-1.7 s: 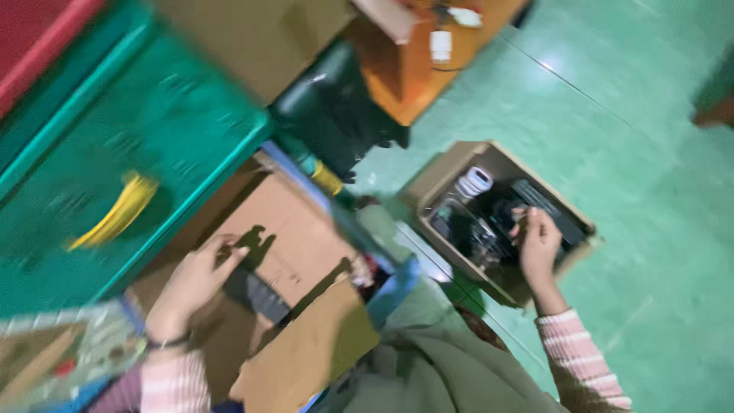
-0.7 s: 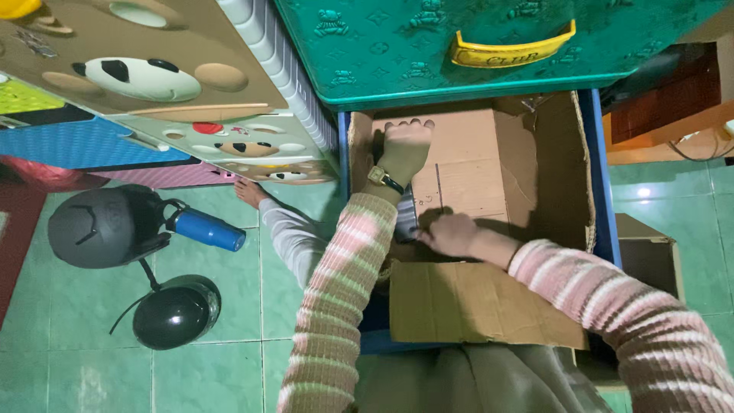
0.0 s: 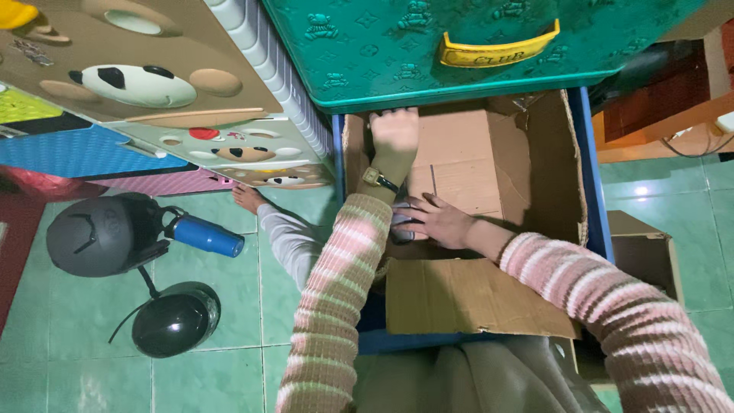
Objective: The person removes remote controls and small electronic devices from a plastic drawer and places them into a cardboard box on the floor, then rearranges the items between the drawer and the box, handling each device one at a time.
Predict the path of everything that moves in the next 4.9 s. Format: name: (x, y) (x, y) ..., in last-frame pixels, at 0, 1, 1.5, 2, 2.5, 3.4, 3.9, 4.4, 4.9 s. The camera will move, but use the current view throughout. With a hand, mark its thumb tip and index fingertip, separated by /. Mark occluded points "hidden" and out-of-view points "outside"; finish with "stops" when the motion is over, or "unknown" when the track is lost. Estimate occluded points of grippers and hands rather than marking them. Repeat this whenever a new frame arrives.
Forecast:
long light grey remote with coloured buttons: (400, 219) (406, 212) (412, 190) (497, 157) (508, 151) (534, 179) (484, 175) outside outside
left hand: (409, 115)/(408, 116) (414, 123)/(412, 119) (461, 122)/(467, 124) (484, 167)/(487, 166) (491, 169)/(490, 163) (494, 192)/(495, 181) (461, 175)/(469, 176) (698, 286)/(695, 265) (721, 316)/outside
right hand: (433, 237)/(397, 225) (403, 232)/(377, 223) (423, 204)/(420, 190) (543, 92)/(532, 73) (491, 162)/(474, 116) (535, 143)/(577, 65) (660, 106)/(648, 57) (621, 323)/(710, 301) (638, 360)/(708, 361)

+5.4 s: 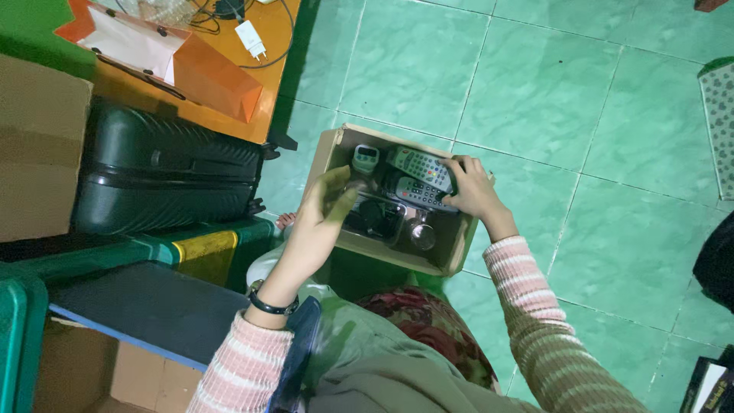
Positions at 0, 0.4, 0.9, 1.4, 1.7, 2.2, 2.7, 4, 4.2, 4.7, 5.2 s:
bunch of small white devices with blue buttons: (362, 170) (362, 170) (362, 170) (362, 170) (362, 170) (365, 166) (371, 165) (368, 164) (369, 165) (368, 166) (357, 194)
left hand: (354, 196)/(346, 170) (356, 198)/(354, 175) (357, 193)/(351, 165) (318, 185)/(326, 168) (287, 223)/(297, 207) (305, 250)/(295, 225) (313, 302)/(307, 260) (316, 315)/(311, 271) (316, 315)/(311, 271) (317, 300)/(313, 250) (337, 242)/(310, 181)
right hand: (447, 202)/(443, 161) (452, 199)/(449, 165) (410, 239)/(406, 219) (405, 234)/(411, 233) (390, 215)/(388, 212) (356, 151)/(364, 150) (376, 141)/(389, 158) (372, 147)/(368, 147) (373, 148)/(369, 147) (371, 148)/(371, 147) (369, 191)/(360, 185)

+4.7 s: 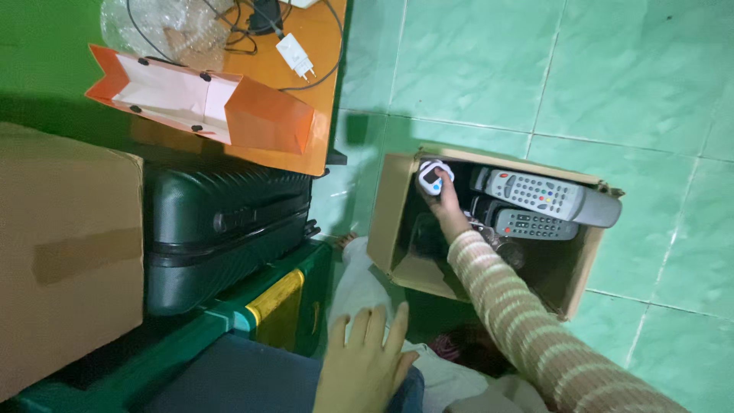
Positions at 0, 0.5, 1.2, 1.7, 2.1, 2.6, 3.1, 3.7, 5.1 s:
bunch of small white devices with blue buttons: (434, 178) (439, 227) (442, 369) outside outside (322, 404) (324, 405) (320, 402) outside
left hand: (415, 364)/(402, 305) (438, 302)/(393, 226) (468, 372)/(408, 280) outside outside/(238, 378) (339, 392)/(311, 353) (346, 400)/(313, 361) (349, 396)/(299, 351) (356, 381)/(343, 355)
right hand: (435, 157)/(432, 153) (451, 218)/(435, 208) (462, 340)/(426, 262) outside (243, 391)/(247, 380) (310, 391)/(307, 362) (356, 385)/(311, 372) (350, 364)/(321, 356) (329, 411)/(302, 407)

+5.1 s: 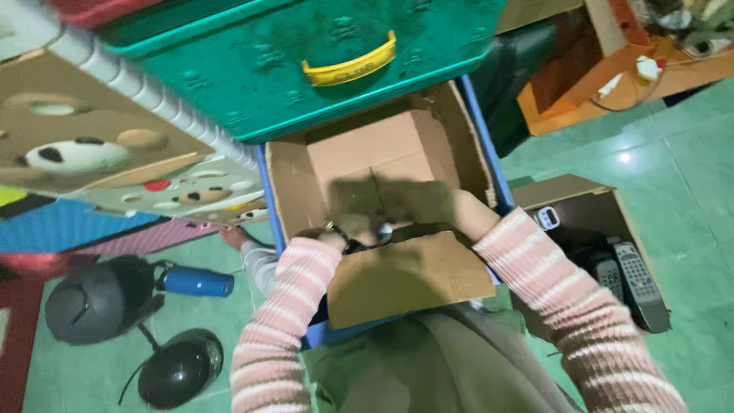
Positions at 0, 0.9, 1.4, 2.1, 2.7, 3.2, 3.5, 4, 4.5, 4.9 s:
long light grey remote with coloured buttons: (638, 283) (638, 283) (638, 283) (624, 281) (617, 285) (618, 286) (624, 285) (629, 285) (619, 287) (605, 290)
bunch of dark grey and black remotes: (608, 279) (608, 279) (608, 279) (608, 279) (608, 279) (600, 290) (606, 289) (612, 289) (599, 295) (583, 301)
left hand: (386, 240)/(389, 222) (567, 269)/(622, 227) (537, 266)/(576, 236) (620, 263)/(591, 232) (599, 268)/(569, 233) (602, 280)/(566, 232) (609, 275)/(568, 232) (608, 257)/(580, 230) (604, 258)/(581, 231) (596, 260)/(569, 238)
right hand: (400, 220)/(381, 200) (623, 322)/(613, 313) (608, 325)/(624, 328) (602, 312)/(638, 318) (595, 313)/(606, 323) (600, 301)/(573, 288) (603, 301)/(578, 289) (606, 303)/(576, 289) (596, 310)/(572, 294) (575, 316)/(558, 301)

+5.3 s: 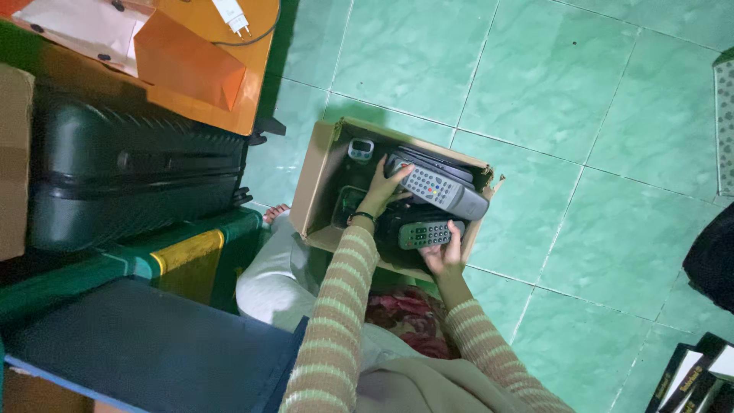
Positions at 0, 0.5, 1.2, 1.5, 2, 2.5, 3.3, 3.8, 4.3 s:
long light grey remote with coloured buttons: (438, 189) (444, 186) (441, 188) (423, 190) (392, 196) (270, 283) (136, 338) (141, 328) hidden
bunch of dark grey and black remotes: (430, 224) (432, 216) (432, 218) (430, 223) (422, 235) (305, 361) (160, 363) (171, 347) (155, 375)
left hand: (419, 161)/(389, 146) (429, 158)/(407, 150) (417, 165)/(404, 155) (382, 177)/(370, 165) (339, 231)/(325, 218) (247, 357)/(217, 337) (132, 367)/(146, 348) (124, 367)/(152, 344) (189, 343)/(112, 349)
right hand: (453, 210)/(435, 207) (453, 203)/(446, 190) (455, 199)/(440, 192) (457, 197)/(443, 191) (454, 187)/(441, 180) (362, 218)/(322, 194) (141, 314)/(171, 302) (148, 311)/(185, 298) (144, 303)/(165, 288)

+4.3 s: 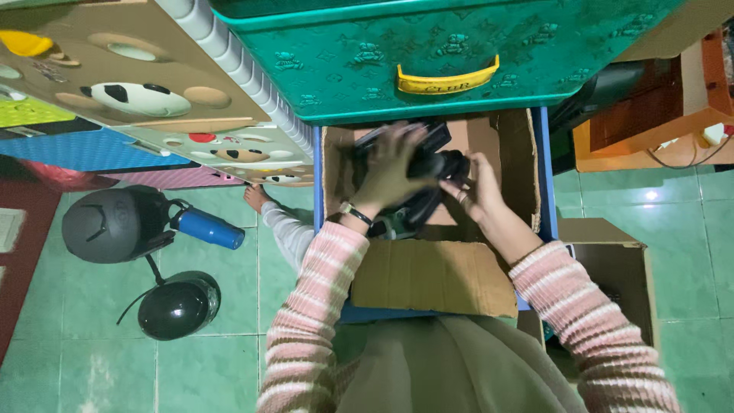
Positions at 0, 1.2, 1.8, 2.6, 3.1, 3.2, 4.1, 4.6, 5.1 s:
teal remote: hidden hidden hidden (551, 315) (551, 315) (551, 315) (558, 323) (570, 324) (568, 325)
left hand: (435, 186)/(422, 130) (397, 199)/(415, 144) (448, 278)/(492, 230) (610, 332)/(628, 316) (537, 295)/(541, 281) (527, 294)/(531, 274) (566, 308)/(568, 273) (561, 314)/(559, 267) (568, 319)/(552, 291)
right hand: (469, 145)/(458, 149) (427, 239)/(412, 209) (651, 322)/(665, 291) (576, 348)/(568, 341) (551, 322)/(533, 303) (552, 323)/(539, 304) (564, 327)/(540, 315) (570, 327)/(553, 312) (568, 334)/(555, 313)

